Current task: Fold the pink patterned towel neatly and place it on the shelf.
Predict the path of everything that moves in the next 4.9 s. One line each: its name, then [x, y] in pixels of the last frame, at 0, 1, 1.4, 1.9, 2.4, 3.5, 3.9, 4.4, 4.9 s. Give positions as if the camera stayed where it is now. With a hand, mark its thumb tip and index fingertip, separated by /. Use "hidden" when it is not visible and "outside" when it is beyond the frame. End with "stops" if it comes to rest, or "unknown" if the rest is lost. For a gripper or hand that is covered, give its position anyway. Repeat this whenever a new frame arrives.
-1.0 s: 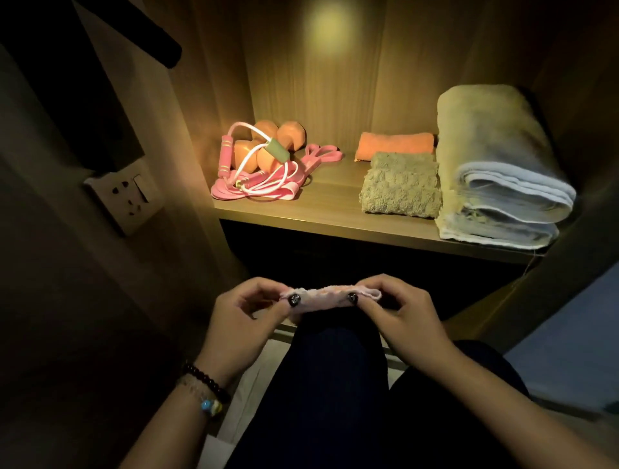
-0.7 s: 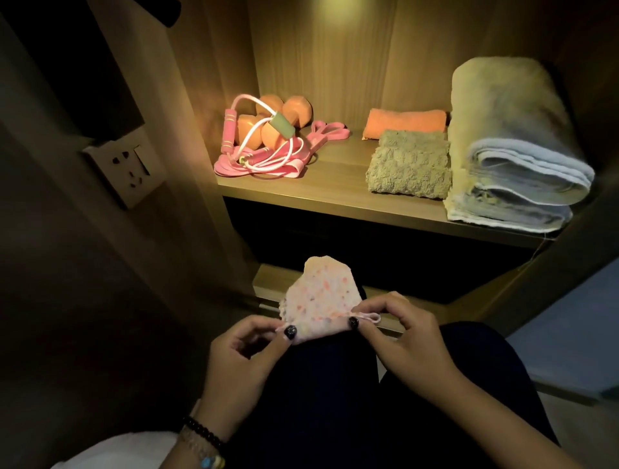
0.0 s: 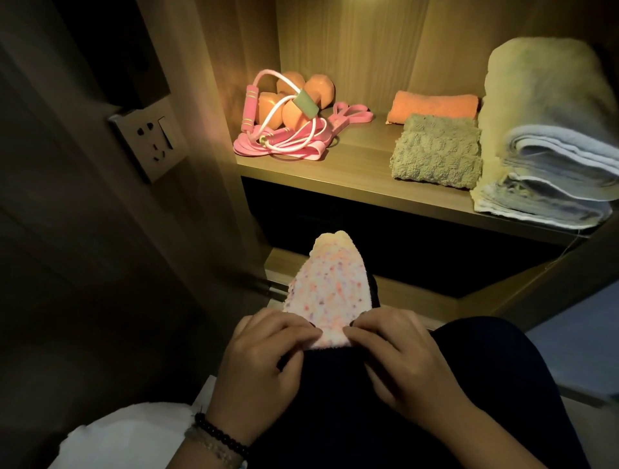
pink patterned towel: [330, 292] [322, 291] [323, 286] [322, 295] [324, 297] [323, 305] [324, 299] [323, 279] [347, 224]
left hand: [302, 340]/[317, 332] [288, 328]/[298, 318] [297, 329]/[303, 316] [276, 321]/[294, 310] [306, 329]/[300, 300] [297, 309]/[275, 306] [315, 331]/[317, 301] [307, 280]/[306, 263] [339, 228]/[345, 218]
right hand: [365, 342]/[354, 328] [348, 326]/[339, 321] [347, 327]/[336, 316] [356, 318]/[346, 314] [356, 316]/[339, 312] [348, 307]/[343, 299] [348, 326]/[334, 297] [337, 275]/[346, 265] [390, 230]/[389, 220]

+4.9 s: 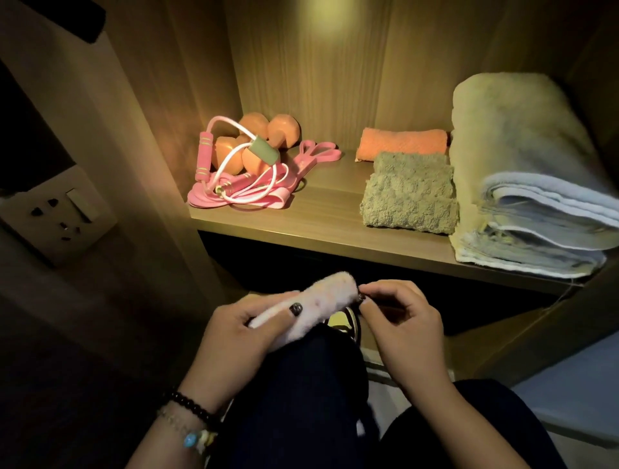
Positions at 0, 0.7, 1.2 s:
pink patterned towel: [306, 308] [363, 171] [366, 169]
left hand: [298, 310]/[305, 296] [357, 174]/[352, 184] [347, 168]/[350, 192]
right hand: [362, 300]/[359, 292] [400, 234]/[402, 209] [402, 234]/[402, 207]

